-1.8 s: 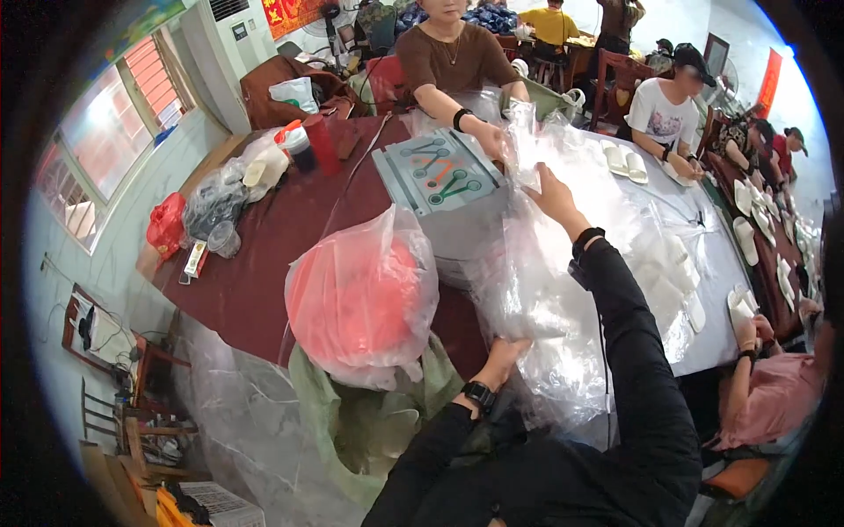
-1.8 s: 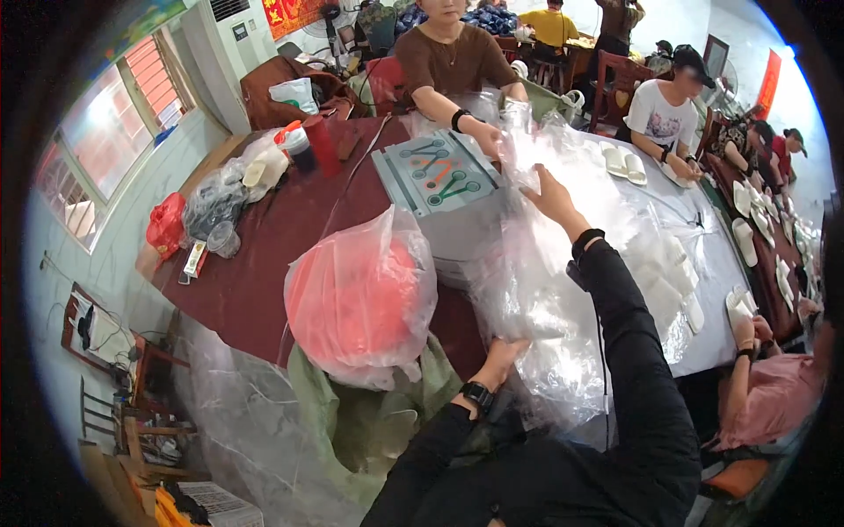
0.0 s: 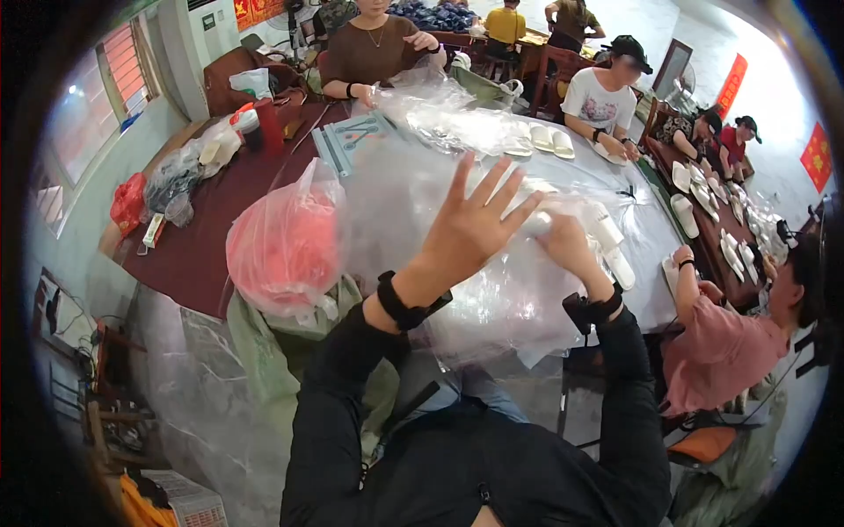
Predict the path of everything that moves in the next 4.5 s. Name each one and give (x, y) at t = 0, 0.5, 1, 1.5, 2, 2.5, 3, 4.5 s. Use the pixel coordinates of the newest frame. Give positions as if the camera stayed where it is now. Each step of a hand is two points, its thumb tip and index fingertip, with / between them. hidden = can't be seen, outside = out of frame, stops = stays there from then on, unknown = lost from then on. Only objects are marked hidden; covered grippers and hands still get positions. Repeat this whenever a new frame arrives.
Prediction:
stack of clear plastic bags: (475, 257) (559, 233) (580, 256) (589, 248) (599, 229) (484, 270) (490, 276) (474, 267)
left hand: (510, 228)/(515, 217) (476, 343)/(494, 310) (462, 328)/(485, 308) (462, 292)/(478, 284) (447, 234)/(455, 246) (370, 230)/(384, 235) (420, 246)/(436, 245) (417, 271)/(420, 265)
right hand: (536, 236)/(534, 220) (626, 245)/(619, 241) (633, 278)/(635, 270) (640, 278)/(637, 270) (644, 283)/(636, 275) (556, 278)/(545, 273) (541, 275)/(561, 268) (491, 318)/(483, 316)

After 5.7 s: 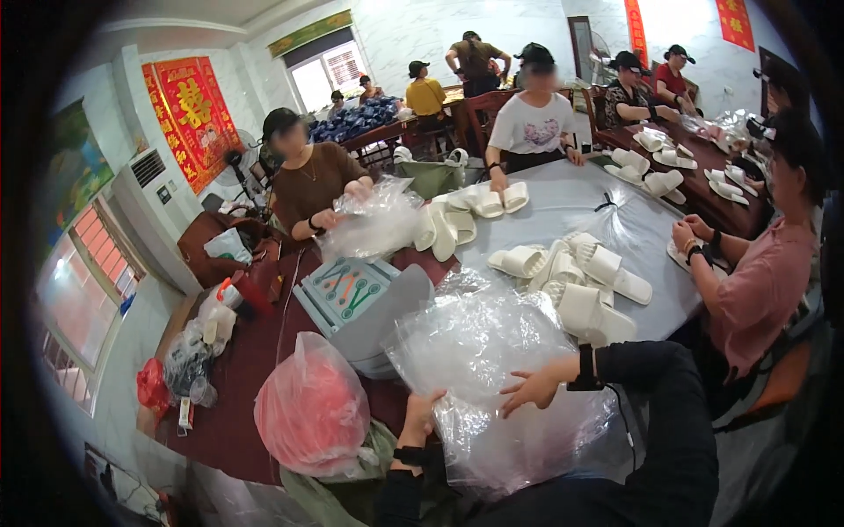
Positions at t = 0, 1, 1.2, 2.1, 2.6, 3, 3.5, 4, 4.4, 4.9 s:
left hand: (445, 392)/(438, 380) (450, 388)/(446, 376) (461, 384)/(453, 363) (381, 380)/(380, 380) (382, 386)/(374, 370) (374, 379)/(368, 371) (356, 354)/(361, 352) (350, 352)/(359, 353) (343, 346)/(353, 347) (354, 353)/(365, 353)
right hand: (541, 405)/(513, 419) (451, 346)/(445, 322) (458, 340)/(443, 295) (454, 354)/(437, 344) (448, 362)/(432, 353) (441, 371)/(428, 359) (439, 366)/(427, 361) (437, 354)/(425, 338) (437, 358)/(428, 345) (443, 354)/(441, 329)

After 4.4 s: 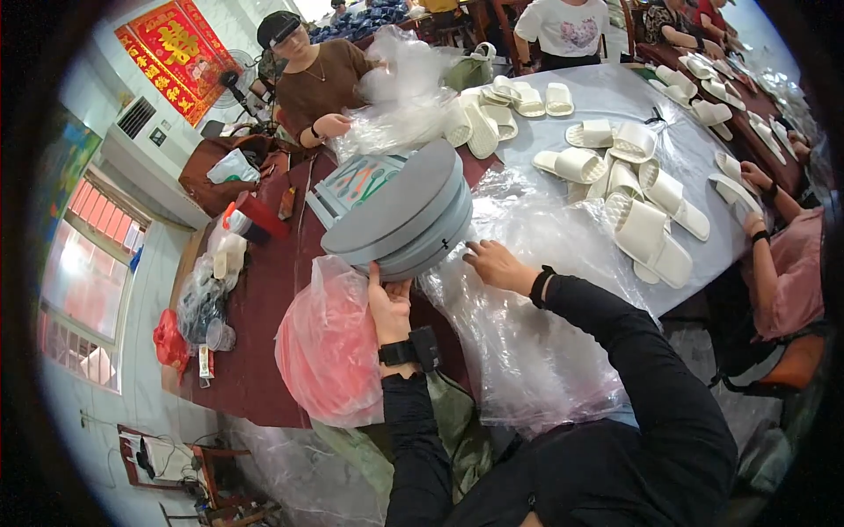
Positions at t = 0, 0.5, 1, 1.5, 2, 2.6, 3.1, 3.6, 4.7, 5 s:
stack of clear plastic bags: (541, 303) (542, 300) (543, 302) (532, 300) (530, 301) (564, 295) (586, 293) stops
grey-blue plastic case with printed top: (392, 208) (401, 210) (396, 212) (398, 213) (398, 220) (407, 224) stops
pair of white slippers: (650, 240) (650, 240) (650, 240) (650, 240) (650, 240) (650, 240) (650, 239) (649, 206) (599, 386) (596, 398)
left hand: (371, 263)/(381, 262) (383, 269)/(395, 267) (388, 277)/(395, 273) (382, 276)/(392, 270) (410, 286)/(401, 278) (551, 354)/(534, 317) (543, 356)/(535, 324) (555, 352)/(546, 318) (481, 353)/(464, 330) (504, 333)/(504, 319)
right hand: (476, 271)/(467, 256) (485, 266)/(482, 237) (567, 256)/(588, 218) (543, 213)/(552, 196) (538, 216)/(558, 192) (560, 302)/(555, 272) (634, 235)/(655, 215) (670, 196)/(668, 190) (631, 359)/(606, 358) (629, 373)/(607, 376)

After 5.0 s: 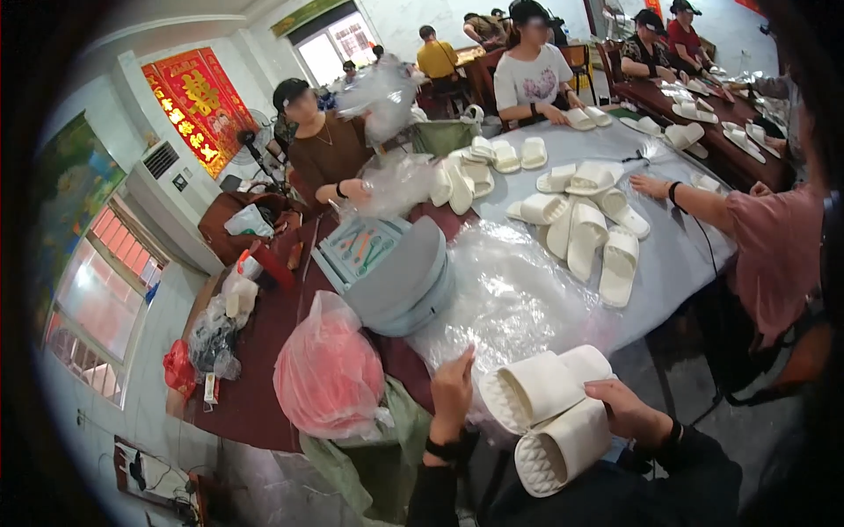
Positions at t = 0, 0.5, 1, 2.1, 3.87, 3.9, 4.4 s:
pair of white slippers: (554, 415) (551, 412) (531, 435) (547, 349) (529, 387) (528, 389) (522, 400)
single clear plastic bag: (501, 323) (513, 331) (512, 335) (520, 330) (509, 331) (508, 332) (503, 323)
left hand: (470, 363)/(469, 350) (485, 361)/(478, 339) (465, 376)/(459, 358) (521, 385)/(518, 354) (443, 367)/(431, 374) (438, 366)/(429, 372) (444, 380)/(437, 376)
right hand: (586, 389)/(565, 395) (577, 402)/(558, 400) (555, 421)/(536, 424) (542, 357)/(526, 339) (557, 364)/(539, 363) (555, 366)/(537, 364) (542, 378)/(524, 381)

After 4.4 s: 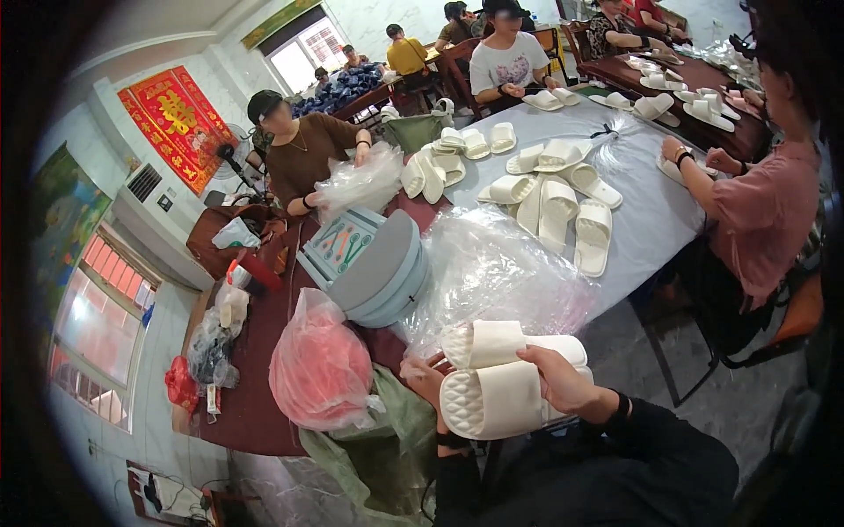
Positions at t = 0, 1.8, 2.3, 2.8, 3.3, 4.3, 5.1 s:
pair of white slippers: (508, 375) (537, 375) (549, 339) (518, 318) (521, 302) (522, 328) (474, 333)
single clear plastic bag: (485, 303) (486, 314) (495, 315) (500, 307) (506, 301) (487, 313) (485, 328)
left hand: (432, 364)/(426, 361) (479, 362)/(463, 348) (495, 358)/(468, 344) (488, 366)/(471, 346) (499, 367)/(459, 354) (484, 362)/(473, 344) (462, 368)/(474, 350)
right hand: (521, 350)/(505, 356) (565, 342)/(550, 355) (554, 331)/(542, 329) (509, 301)/(508, 296) (493, 306)/(503, 293) (520, 330)/(532, 307) (481, 360)/(475, 331)

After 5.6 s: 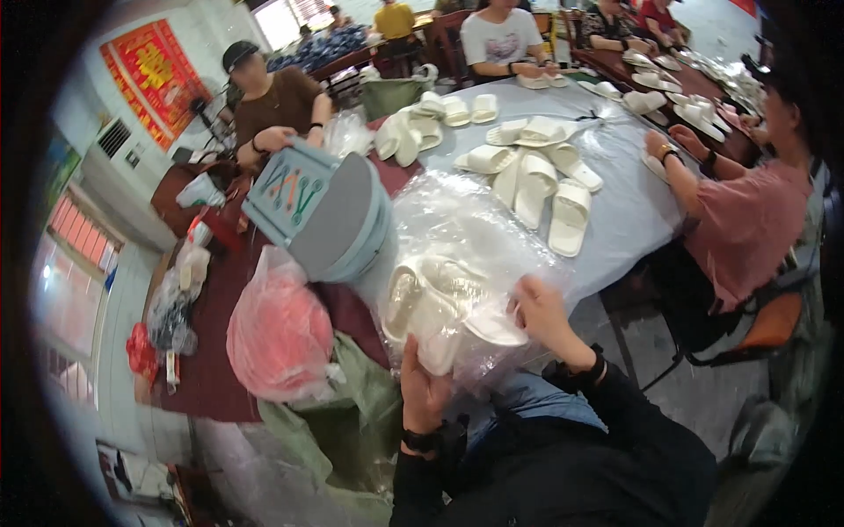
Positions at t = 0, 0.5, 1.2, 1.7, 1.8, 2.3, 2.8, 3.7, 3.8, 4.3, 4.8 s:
pair of white slippers: (446, 310) (406, 321) (398, 373) (341, 394) (338, 411) (356, 447) stops
single clear plastic bag: (459, 306) (422, 327) (402, 379) (366, 386) (362, 403) (358, 449) stops
green woven sack: (336, 422) (336, 422) (336, 422) (375, 449) (381, 456) (353, 444) (349, 446) (349, 441) (347, 436) (322, 439) (333, 436)
left hand: (403, 340)/(425, 323) (391, 374)/(394, 359) (459, 424)/(462, 410) (370, 478)/(338, 466) (355, 485)/(337, 479) (296, 498)/(309, 499) (287, 507)/(286, 504) (292, 450)/(287, 449) (320, 421)/(318, 419) (394, 346)/(406, 339) (458, 336)/(452, 321)
right hand: (510, 297)/(510, 298) (528, 246)/(523, 216) (461, 338)/(438, 314) (460, 360)/(462, 314) (431, 387)/(426, 346) (397, 440)/(361, 418) (426, 459)/(417, 457) (438, 451)/(434, 449) (442, 451)/(426, 447) (445, 460)/(397, 421) (510, 292)/(506, 282)

